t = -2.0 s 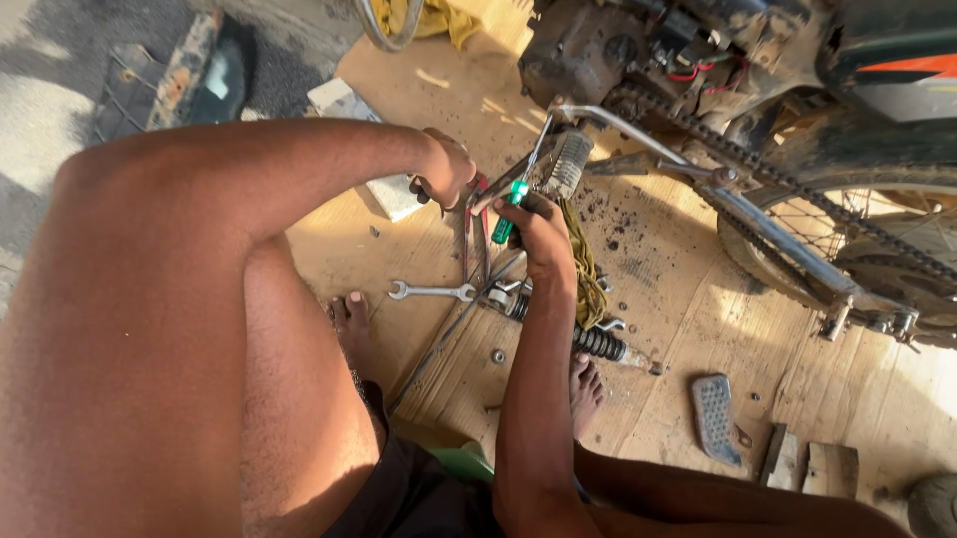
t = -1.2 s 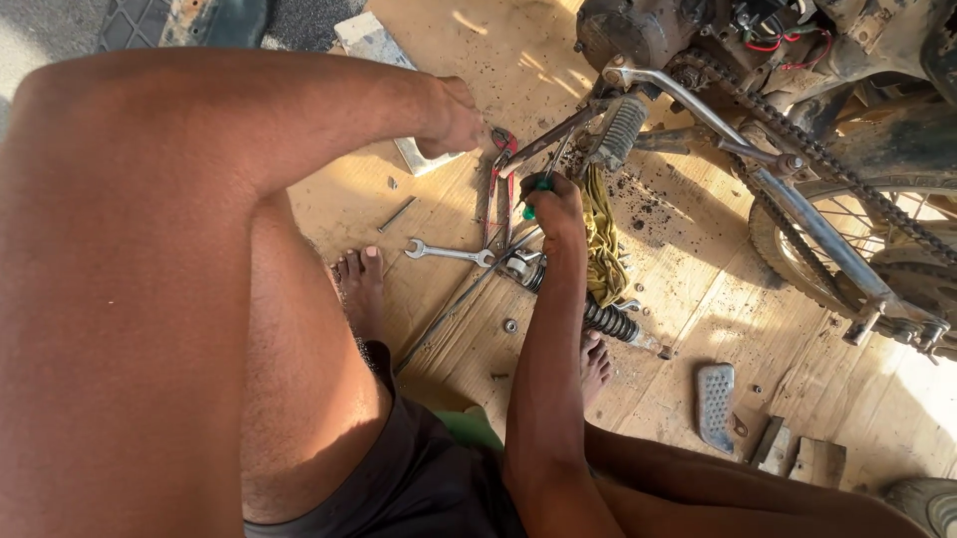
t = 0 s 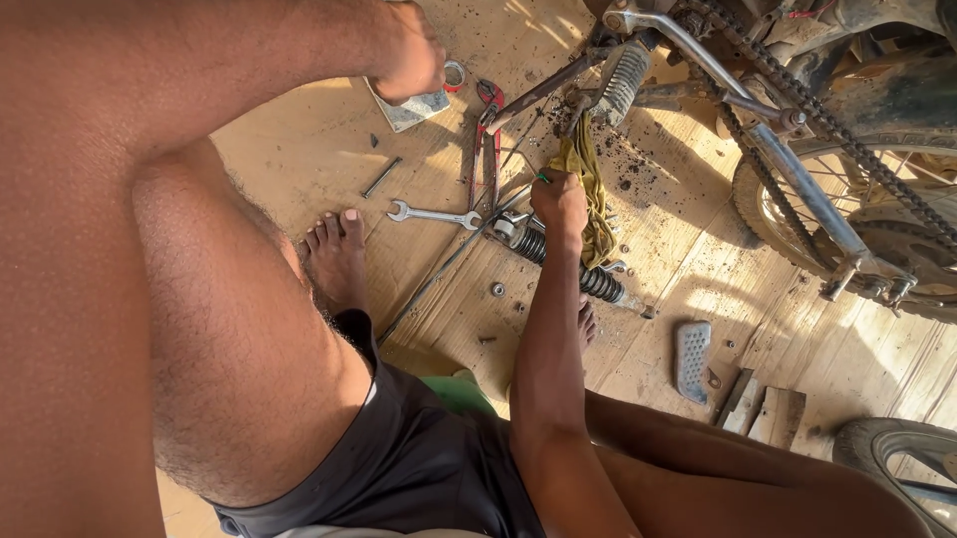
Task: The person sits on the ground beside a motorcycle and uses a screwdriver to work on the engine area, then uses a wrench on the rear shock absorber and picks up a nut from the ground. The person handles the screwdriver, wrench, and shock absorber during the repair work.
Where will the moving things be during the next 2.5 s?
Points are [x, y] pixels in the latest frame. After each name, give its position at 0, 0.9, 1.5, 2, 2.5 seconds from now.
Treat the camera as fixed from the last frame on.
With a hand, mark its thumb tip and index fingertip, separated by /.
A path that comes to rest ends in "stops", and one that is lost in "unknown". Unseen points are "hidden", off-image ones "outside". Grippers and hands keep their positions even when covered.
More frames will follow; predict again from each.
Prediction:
green-handled screwdriver: [538, 173] [564, 156] [544, 182] [571, 195] [544, 176]
left hand: [392, 86]/[416, 70] [357, 129]/[357, 118] [422, 12]/[435, 17] [430, 73]/[443, 62] [472, 120]/[465, 89]
right hand: [540, 183]/[542, 171] [540, 173]/[541, 173] [542, 185]/[549, 181] [549, 210]/[559, 212] [529, 195]/[537, 201]

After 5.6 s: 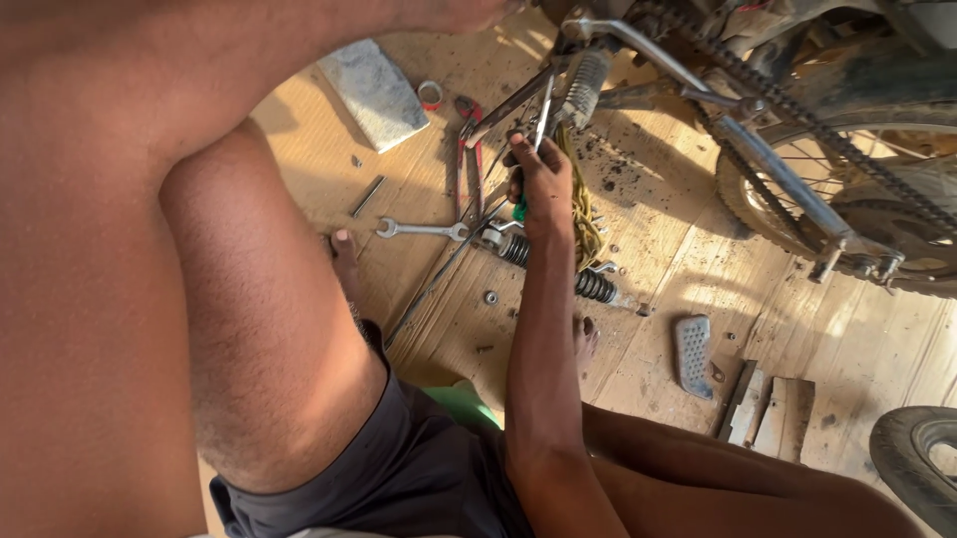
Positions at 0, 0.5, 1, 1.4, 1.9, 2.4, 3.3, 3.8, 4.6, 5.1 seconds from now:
green-handled screwdriver: [535, 149] [536, 147] [534, 146] [497, 135] [501, 89] [495, 91] [508, 84] [510, 84] stops
right hand: [517, 138]/[515, 148] [517, 134]/[514, 145] [515, 139]/[509, 139] [492, 132]/[479, 117] [493, 82]/[487, 65] [496, 72]/[483, 59] [506, 72]/[493, 58] [508, 73]/[493, 61] [510, 76]/[499, 59] [513, 81]/[501, 66]

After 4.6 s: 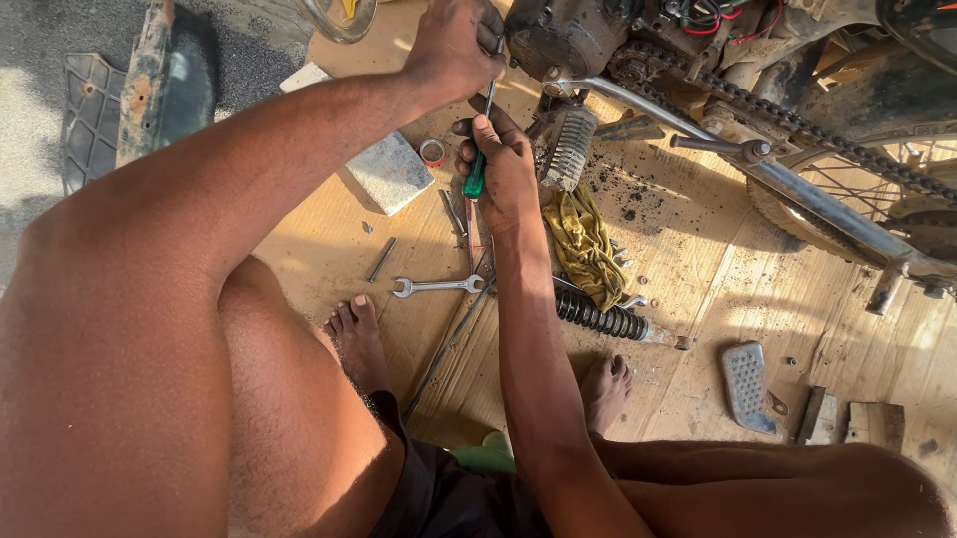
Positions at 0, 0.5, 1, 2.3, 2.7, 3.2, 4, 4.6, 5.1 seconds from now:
left hand: [501, 63]/[496, 36] [504, 66]/[492, 33] [501, 69]/[494, 33] [509, 75]/[487, 58] [505, 69]/[486, 65] [503, 72]/[476, 84] [499, 75]/[470, 89] [495, 81]/[472, 85] [491, 85]/[469, 87]
right hand: [480, 114]/[469, 100] [484, 118]/[472, 106] [481, 120]/[471, 103] [485, 120]/[469, 107] [484, 126]/[460, 118] [472, 126]/[456, 120] [458, 130]/[451, 127] [458, 128]/[451, 122] [447, 133]/[442, 120]

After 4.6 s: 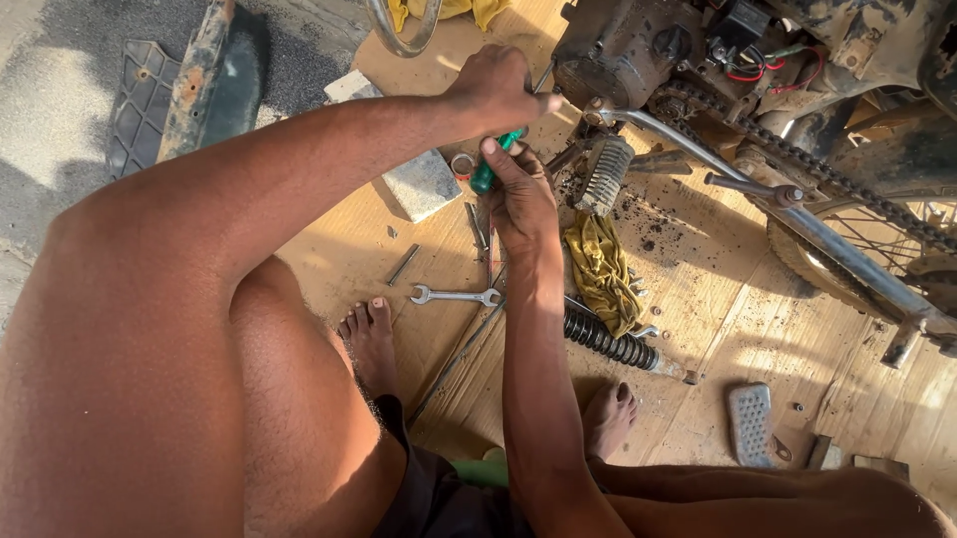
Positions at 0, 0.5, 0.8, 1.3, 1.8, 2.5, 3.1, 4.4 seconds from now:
green-handled screwdriver: [514, 131] [509, 133] [512, 131] [520, 157] [534, 162] [544, 168] stops
short bolt: hidden hidden hidden hidden hidden [518, 155] [537, 157] [573, 46]
left hand: [536, 101]/[512, 104] [531, 105]/[510, 105] [526, 98]/[519, 99] [533, 72]/[535, 71] [546, 56]/[536, 67] [505, 157]/[494, 150] [514, 185]/[502, 174] [567, 62]/[552, 63]
right hand: [496, 144]/[490, 137] [486, 148]/[482, 135] [500, 151]/[494, 144] [499, 164]/[494, 156] [511, 174]/[507, 166] [523, 173]/[521, 177] [539, 176]/[526, 178] [547, 165]/[522, 183]

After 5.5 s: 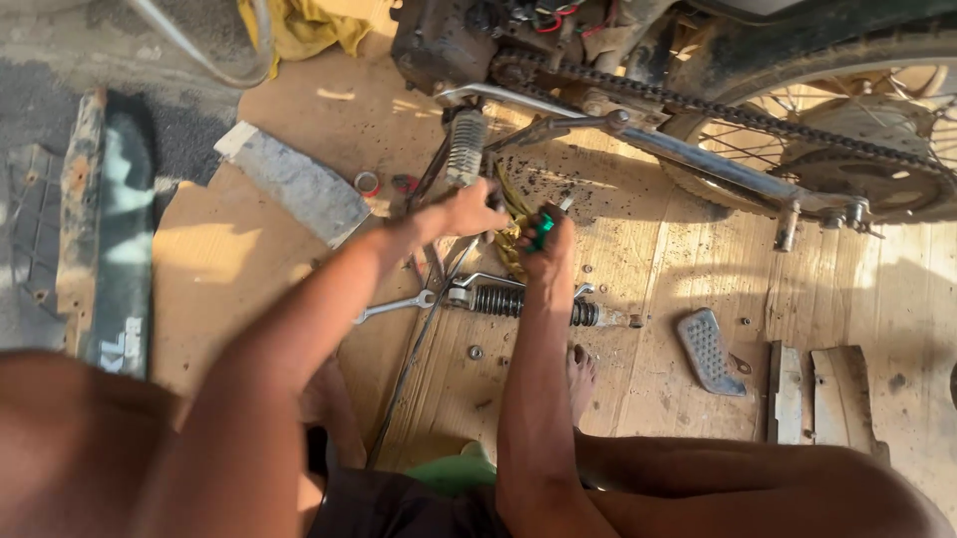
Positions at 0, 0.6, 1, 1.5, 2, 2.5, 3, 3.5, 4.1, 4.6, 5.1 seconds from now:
green-handled screwdriver: [547, 223] [549, 219] [537, 232] [542, 233] [547, 222] [539, 231] [532, 227] [477, 238] [449, 248] [436, 285] [436, 285]
long dark bolt: [315, 282] [315, 282] [315, 282] [315, 282] [315, 282] [315, 282] [315, 282] [315, 282] [338, 259] [340, 246] [338, 232]
long steel bolt: [382, 231] [382, 231] [382, 231] [382, 231] [382, 231] [382, 231] [382, 231] [382, 231] [382, 231] [362, 230] [362, 220]
short bolt: hidden hidden hidden hidden hidden [408, 252] [352, 311] stops
left hand: [495, 235]/[491, 226] [534, 102]/[531, 90] [551, 95]/[548, 87] [548, 100]/[544, 91] [520, 153]/[515, 153] [423, 259]/[415, 254] [373, 277]/[357, 274] [326, 301]/[317, 302] [362, 264]/[364, 268] [366, 255]/[369, 252] [365, 242]/[364, 238]
right hand: [540, 200]/[539, 207] [552, 205]/[549, 213] [533, 215]/[532, 225] [540, 216]/[538, 225] [551, 212]/[546, 221] [538, 216]/[538, 223] [531, 208]/[530, 216] [468, 238]/[479, 246] [399, 253]/[413, 251] [371, 256]/[379, 264] [368, 249]/[375, 250]

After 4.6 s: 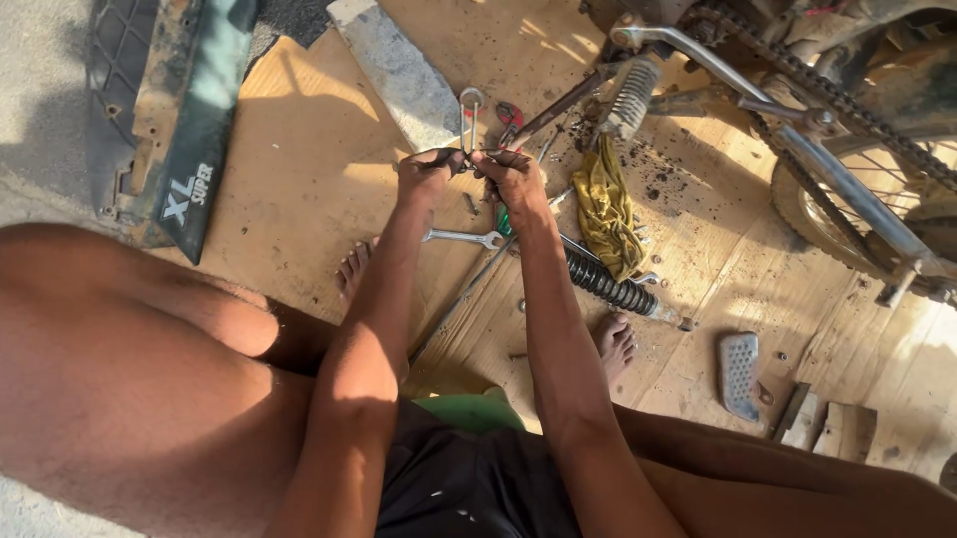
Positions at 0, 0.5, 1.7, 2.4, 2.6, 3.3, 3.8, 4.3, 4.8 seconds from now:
long dark bolt: [462, 131] [471, 114] [488, 114] [488, 109] [488, 108] [548, 16] outside outside outside
long steel bolt: [474, 127] [481, 116] [489, 114] [490, 109] [491, 107] [589, 10] outside outside outside
left hand: [459, 157]/[461, 155] [466, 141]/[465, 138] [474, 141]/[474, 140] [476, 139]/[477, 139] [476, 136]/[478, 136] [518, 59]/[527, 67] [537, 36]/[543, 45] [536, 34]/[540, 43] [532, 27]/[537, 33]
right hand: [474, 156]/[476, 168] [477, 147]/[479, 151] [489, 146]/[488, 147] [489, 140]/[488, 141] [491, 135]/[490, 140] [564, 27]/[549, 36] [576, 26]/[564, 36] [584, 25]/[570, 34] [588, 22]/[575, 33]

